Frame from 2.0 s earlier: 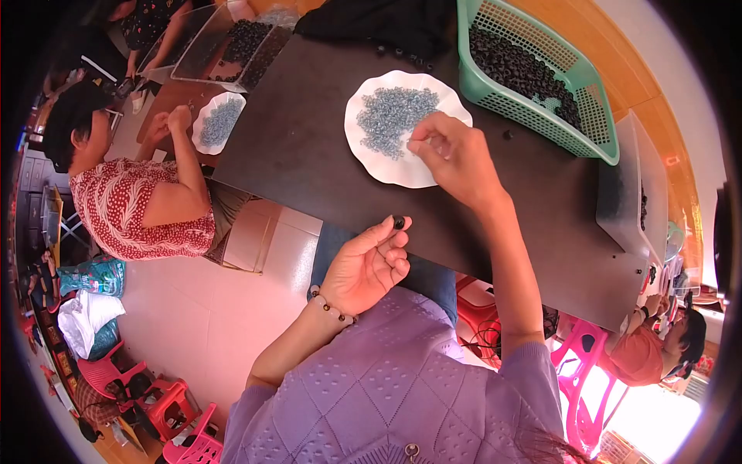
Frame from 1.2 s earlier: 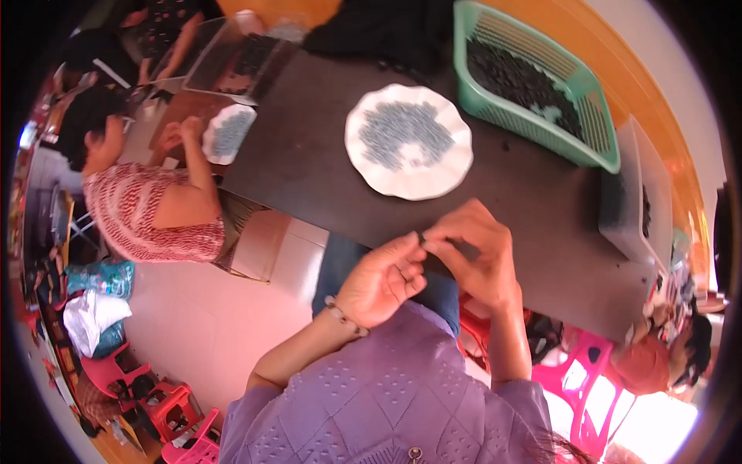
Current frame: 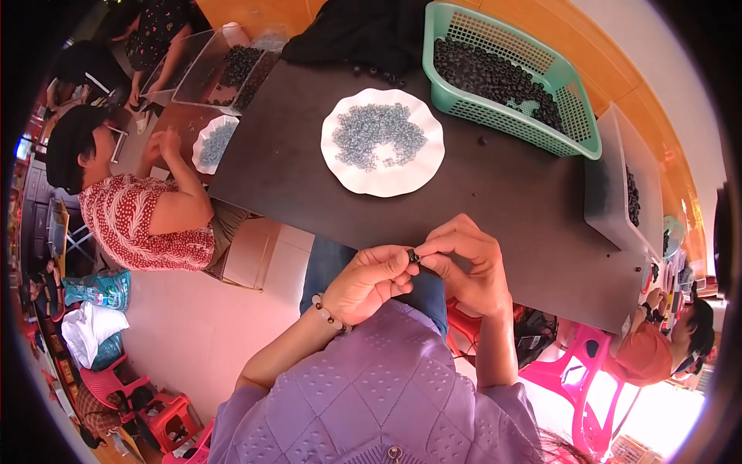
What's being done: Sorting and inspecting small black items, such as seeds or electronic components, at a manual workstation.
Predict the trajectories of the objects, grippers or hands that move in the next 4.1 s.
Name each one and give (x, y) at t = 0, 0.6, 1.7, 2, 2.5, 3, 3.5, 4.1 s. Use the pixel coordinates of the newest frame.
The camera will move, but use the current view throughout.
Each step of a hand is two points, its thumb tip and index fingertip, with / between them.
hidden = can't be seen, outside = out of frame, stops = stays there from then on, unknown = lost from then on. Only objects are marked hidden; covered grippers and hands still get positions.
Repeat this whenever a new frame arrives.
black round bead shell: (413, 255) (414, 258) (416, 259) (415, 248) (426, 252) (437, 256) (418, 239) (407, 238)
left hand: (397, 252)/(413, 256) (398, 252)/(409, 263) (400, 255)/(410, 261) (399, 246)/(409, 251) (416, 257)/(427, 257) (424, 254)/(438, 256) (407, 234)/(420, 239) (396, 234)/(412, 235)
right hand: (426, 259)/(425, 251) (424, 259)/(427, 255) (427, 257)/(428, 252) (427, 250)/(431, 246) (430, 258)/(424, 245) (452, 257)/(445, 238) (518, 146)/(516, 137) (532, 116)/(527, 111)

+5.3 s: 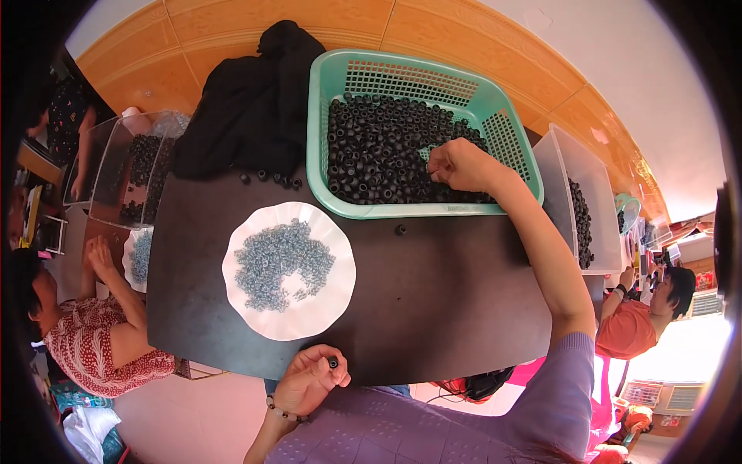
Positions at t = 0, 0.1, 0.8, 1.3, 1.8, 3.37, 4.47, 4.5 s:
right hand: (441, 175)/(436, 171) (442, 177)/(437, 171) (456, 164)/(456, 164) (386, 284)/(388, 273) (453, 164)/(450, 171) (427, 186)/(434, 170) (457, 173)/(462, 184) (454, 185)/(459, 193)

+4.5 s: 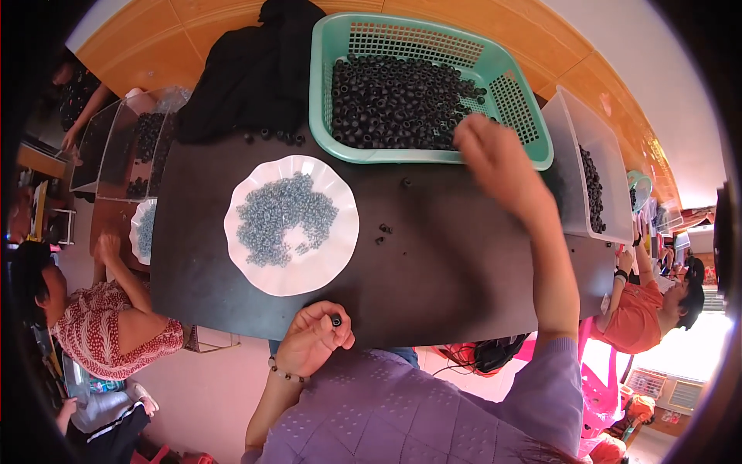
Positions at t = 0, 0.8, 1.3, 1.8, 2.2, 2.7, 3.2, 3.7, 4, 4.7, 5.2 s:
black round bead shell: (336, 320) (342, 313) (342, 312) (340, 313) (347, 309) (342, 315) (343, 326) (348, 332) (347, 336) (357, 353) (356, 362)
small black cap: hidden hidden hidden hidden hidden (435, 234) (407, 294) (379, 317) (377, 341) (365, 354) (364, 362)
handful of black beads: hidden (412, 215) (426, 228) stops
left hand: (323, 318)/(343, 319) (332, 311)/(349, 310) (331, 311)/(348, 309) (331, 313)/(347, 308) (335, 310)/(351, 306) (329, 315)/(346, 308) (329, 326)/(348, 320) (334, 335)/(352, 327) (331, 340)/(350, 330) (341, 355)/(360, 344) (346, 365)/(357, 352)
right hand: (461, 134)/(466, 144) (413, 240)/(417, 201) (457, 208)/(443, 190) (437, 203)/(433, 191) (429, 205)/(427, 194) (444, 231)/(431, 227) (418, 291)/(406, 287) (393, 317)/(381, 308) (381, 344)/(380, 332) (367, 360)/(367, 349) (365, 371)/(369, 362)

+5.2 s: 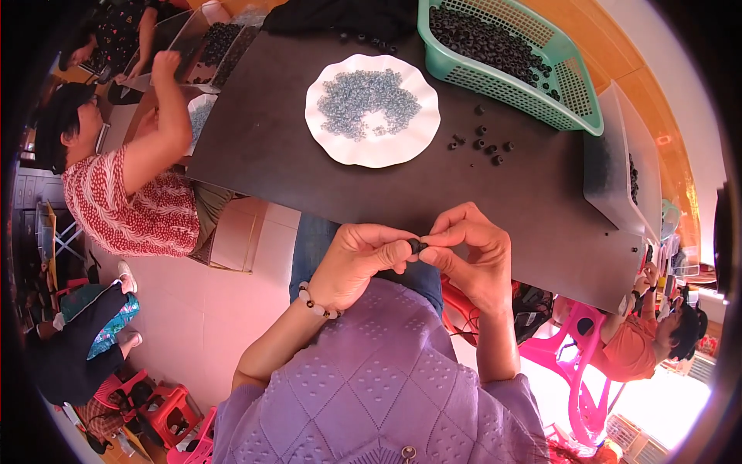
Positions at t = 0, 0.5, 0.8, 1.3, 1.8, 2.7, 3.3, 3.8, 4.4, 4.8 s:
black round bead shell: (414, 246) (417, 271) (415, 267) (417, 268) (419, 273) (419, 267) (419, 269) (421, 254) (426, 247) (561, 208)
small black cap: (423, 247) (427, 275) (423, 271) (425, 273) hidden hidden hidden hidden hidden hidden
left hand: (402, 247)/(414, 239) (409, 272)/(419, 263) (399, 259)/(417, 265) (408, 265)/(417, 276) (409, 273)/(413, 280) (407, 262)/(418, 273) (409, 261)/(414, 276) (402, 248)/(412, 261) (407, 237)/(419, 251) (395, 224)/(412, 222)
right hand: (423, 257)/(430, 246) (426, 290)/(412, 248) (421, 287)/(409, 251) (422, 286)/(405, 250) (418, 285)/(407, 259) (425, 279)/(407, 252) (416, 271)/(406, 254) (426, 268)/(415, 236) (427, 264)/(419, 235) (559, 221)/(553, 195)

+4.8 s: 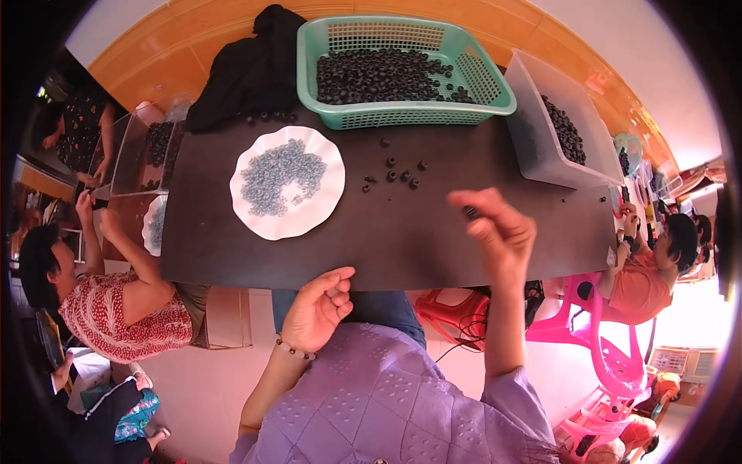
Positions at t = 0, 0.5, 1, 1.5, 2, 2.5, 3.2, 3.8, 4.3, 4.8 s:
black round bead shell: (391, 176) (391, 176) (391, 176) (391, 176) (387, 198) (360, 286) (347, 300) (327, 292) (322, 291) (310, 290)
left hand: (332, 277)/(349, 270) (328, 276)/(344, 270) (321, 271)/(339, 264) (324, 274)/(343, 268) (325, 270)/(345, 267) (346, 285)/(363, 284) (331, 295)/(348, 297) (312, 288)/(330, 298) (308, 291)/(327, 294) (297, 288)/(312, 292)
right hand: (469, 227)/(462, 202) (580, 123)/(585, 121) (484, 113)/(485, 112) (409, 170)/(403, 160) (396, 207)/(389, 191) (374, 293)/(358, 274) (363, 307)/(343, 290) (373, 233)/(363, 223) (345, 228)/(337, 222) (313, 192)/(309, 190)

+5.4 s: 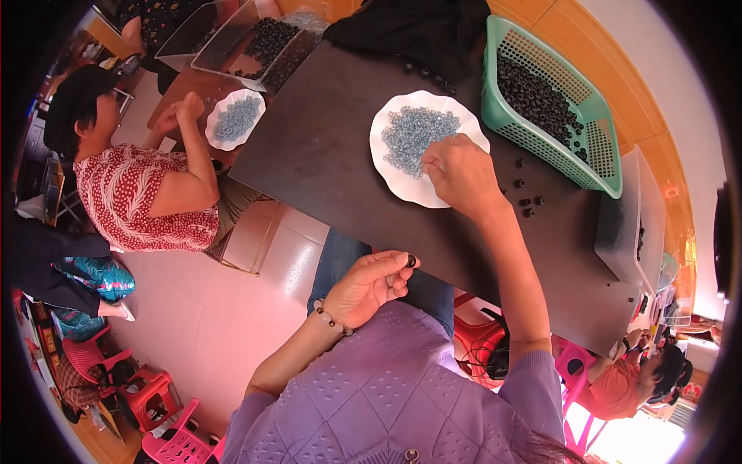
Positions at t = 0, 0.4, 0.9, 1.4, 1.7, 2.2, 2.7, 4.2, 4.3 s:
black round bead shell: (410, 261) (408, 241) (430, 233) (436, 251) (436, 253) (446, 266) hidden (430, 272) (432, 272)
tiny translucent blue ring: (424, 166) (440, 168) (439, 237) (442, 256) (458, 262) hidden hidden hidden hidden
left hand: (400, 253)/(412, 264) (395, 240)/(411, 245) (414, 237)/(430, 229) (417, 252)/(433, 248) (420, 253)/(437, 252) (431, 263)/(442, 261) (449, 292)/(459, 296) (423, 270)/(436, 275) (425, 269)/(437, 275)
right hand: (434, 165)/(433, 162) (451, 166)/(453, 162) (458, 242)/(462, 236) (459, 260)/(455, 248) (471, 269)/(470, 262) (462, 278)/(472, 273) (465, 303)/(465, 288) (538, 231)/(537, 222) (546, 229)/(545, 221)

